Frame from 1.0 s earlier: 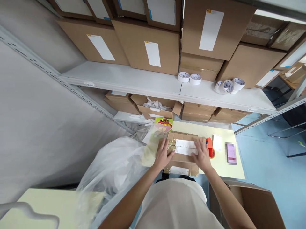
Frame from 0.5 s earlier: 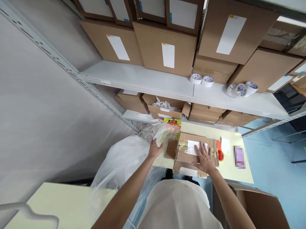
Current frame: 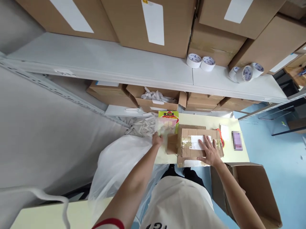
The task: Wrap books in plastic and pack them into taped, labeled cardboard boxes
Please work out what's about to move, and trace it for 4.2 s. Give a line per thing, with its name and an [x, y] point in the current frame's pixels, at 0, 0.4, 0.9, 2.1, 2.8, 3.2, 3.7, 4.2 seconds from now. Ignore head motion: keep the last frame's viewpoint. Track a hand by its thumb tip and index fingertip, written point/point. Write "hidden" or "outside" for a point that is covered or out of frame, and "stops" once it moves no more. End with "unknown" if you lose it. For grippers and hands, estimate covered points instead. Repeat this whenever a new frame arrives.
cardboard box with white label: [198, 144] [199, 143] [201, 143] [201, 146] [199, 143] [202, 142] stops
blue and orange tape dispenser: [220, 137] [220, 137] [217, 135] [213, 140] [208, 142] [210, 141] [225, 138] [230, 139]
left hand: [161, 135]/[158, 132] [170, 135]/[168, 130] [185, 137]/[191, 132] [191, 135]/[191, 139] [181, 142]/[176, 134] [198, 161]/[195, 130] [194, 153]/[195, 129] [215, 156]/[210, 133]
right hand: [197, 156]/[199, 140] [198, 155]/[199, 141] [216, 140]/[216, 137] [217, 135]/[219, 139] [209, 136]/[214, 141] [212, 141]/[215, 141] [229, 138]/[231, 139] [234, 139]/[236, 141]

